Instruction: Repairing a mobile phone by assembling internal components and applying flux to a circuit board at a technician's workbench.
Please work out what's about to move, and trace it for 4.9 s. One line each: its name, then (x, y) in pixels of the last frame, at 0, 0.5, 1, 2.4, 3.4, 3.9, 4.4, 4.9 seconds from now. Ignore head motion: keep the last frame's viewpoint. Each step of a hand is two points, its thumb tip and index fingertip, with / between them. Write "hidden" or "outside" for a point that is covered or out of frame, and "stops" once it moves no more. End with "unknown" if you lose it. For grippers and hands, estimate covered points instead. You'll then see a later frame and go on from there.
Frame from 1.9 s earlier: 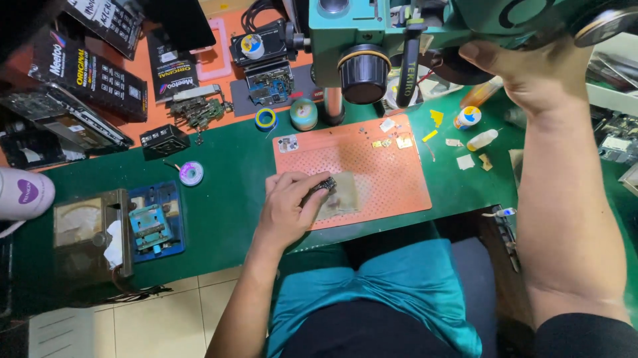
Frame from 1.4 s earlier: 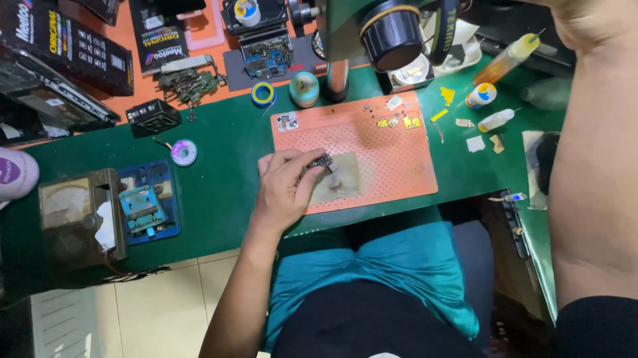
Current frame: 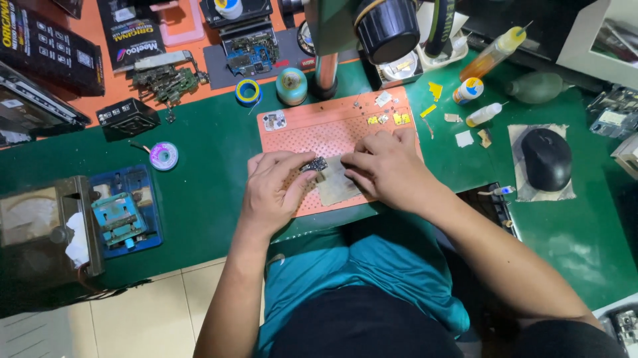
small black circuit board: (314, 165) (306, 164) (304, 162) (352, 176) (353, 164) (350, 161) stops
stained beige pad: (338, 182) (329, 187) (348, 176) (351, 167) (352, 174) stops
small needle-tip flux bottle: (484, 114) (484, 114) (484, 114) (484, 114) (484, 114) (402, 170) (384, 192) (379, 190)
left hand: (313, 173)/(311, 154) (307, 172)/(303, 155) (307, 170)/(299, 153) (341, 174)/(341, 161) (331, 170)/(359, 150) (333, 165)/(356, 139) (329, 164)/(356, 136) (322, 155)/(355, 130)
right hand: (346, 171)/(346, 160) (326, 180)/(335, 174) (374, 162)/(371, 157) (369, 172)/(369, 164) (476, 118)/(512, 91) (402, 175)/(405, 154) (379, 196)/(380, 177) (376, 193)/(375, 175)

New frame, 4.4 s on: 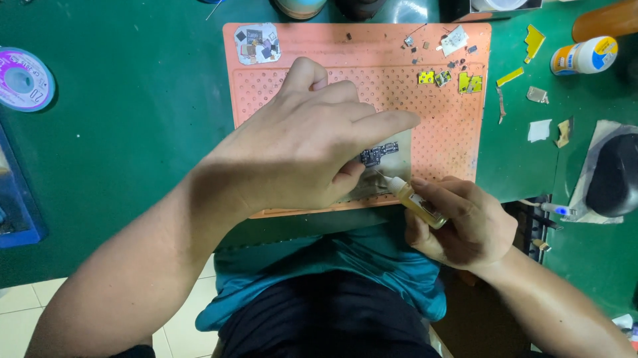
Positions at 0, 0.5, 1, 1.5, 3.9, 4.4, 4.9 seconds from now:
small black circuit board: (378, 153) (378, 154) (378, 153) (379, 154) (381, 165) (390, 170) (463, 151)
small needle-tip flux bottle: (417, 202) (408, 196) (407, 195) (413, 195) (587, 92) stops
light blue PCB holder clamp: hidden hidden hidden hidden outside outside (392, 168)
left hand: (350, 157)/(410, 120) (340, 140)/(410, 107) (347, 144)/(412, 104) (357, 141)/(412, 107) outside outside (398, 208)/(416, 141)

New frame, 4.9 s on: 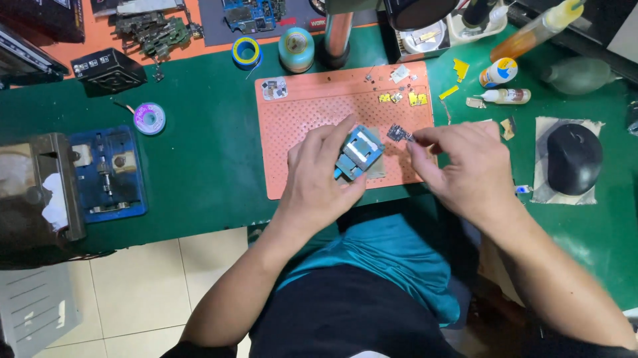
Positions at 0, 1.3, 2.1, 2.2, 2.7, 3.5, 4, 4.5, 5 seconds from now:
small black circuit board: (401, 134) (376, 155) (379, 154) (377, 158) (373, 165) (380, 155) stops
left hand: (360, 174)/(350, 119) (341, 172)/(334, 148) (344, 173)/(334, 142) (341, 171)/(331, 139) (345, 174)/(328, 137) (347, 174)/(332, 137) (350, 177)/(335, 139) stops
right hand: (412, 143)/(414, 139) (381, 160)/(391, 161) (384, 158)/(393, 160) (382, 159)/(391, 162) (377, 167)/(389, 169) (385, 158)/(396, 161) stops

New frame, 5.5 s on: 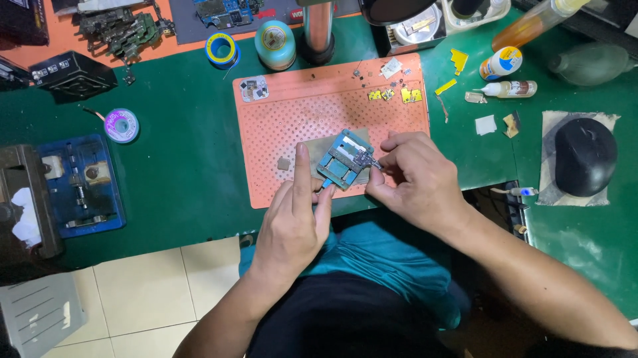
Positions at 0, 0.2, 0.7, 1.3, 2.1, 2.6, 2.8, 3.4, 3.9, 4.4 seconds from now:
left hand: (330, 186)/(306, 148) (330, 187)/(309, 149) (331, 187)/(309, 149) (331, 187)/(308, 149) (333, 186)/(311, 151) (330, 187)/(309, 148) (331, 188)/(312, 150) (331, 186)/(308, 148) (330, 186)/(306, 148) (288, 178)/(246, 137)
right hand: (371, 164)/(384, 167) (371, 163)/(386, 168) (371, 164)/(385, 169) (372, 163)/(386, 168) (372, 165)/(387, 170) (373, 164)/(386, 168) (373, 163)/(386, 168) (373, 164)/(386, 167) (354, 178)/(369, 150) (339, 194)/(358, 141)

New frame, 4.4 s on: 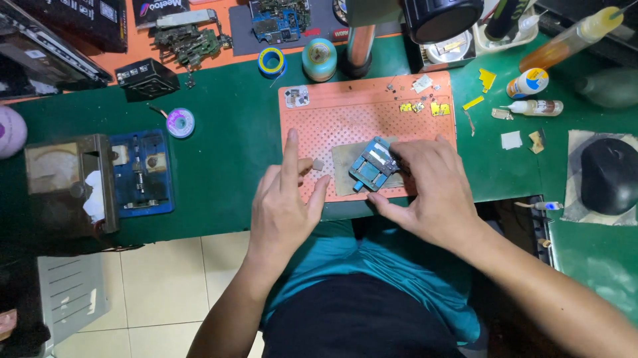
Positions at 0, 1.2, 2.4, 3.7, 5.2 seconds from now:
small black circuit board: (391, 167) (388, 153) stops
small needle-tip flux bottle: (536, 107) (536, 107) (536, 107) (421, 161) (519, 92)
left hand: (325, 173)/(295, 133) (304, 152)/(283, 83) (365, 184)/(393, 112) (361, 199)/(394, 112) (354, 190)/(398, 108)
right hand: (369, 192)/(391, 144) (459, 201)/(468, 182) (574, 124)/(571, 119) (420, 160)/(419, 149) (506, 95)/(530, 79)

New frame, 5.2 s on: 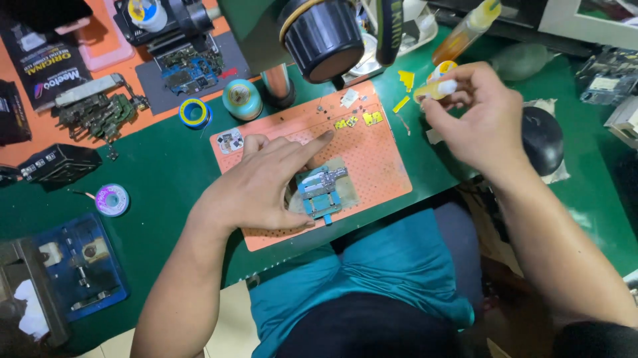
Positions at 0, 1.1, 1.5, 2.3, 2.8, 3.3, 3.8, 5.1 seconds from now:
small needle-tip flux bottle: (436, 91) (397, 82) stops
metal tweezers: hidden hidden hidden hidden outside (545, 163) (409, 314) (458, 188)
right hand: (424, 97)/(439, 78) outside outside outside outside (570, 186)/(546, 163) (428, 324)/(396, 297) (442, 187)/(440, 174)

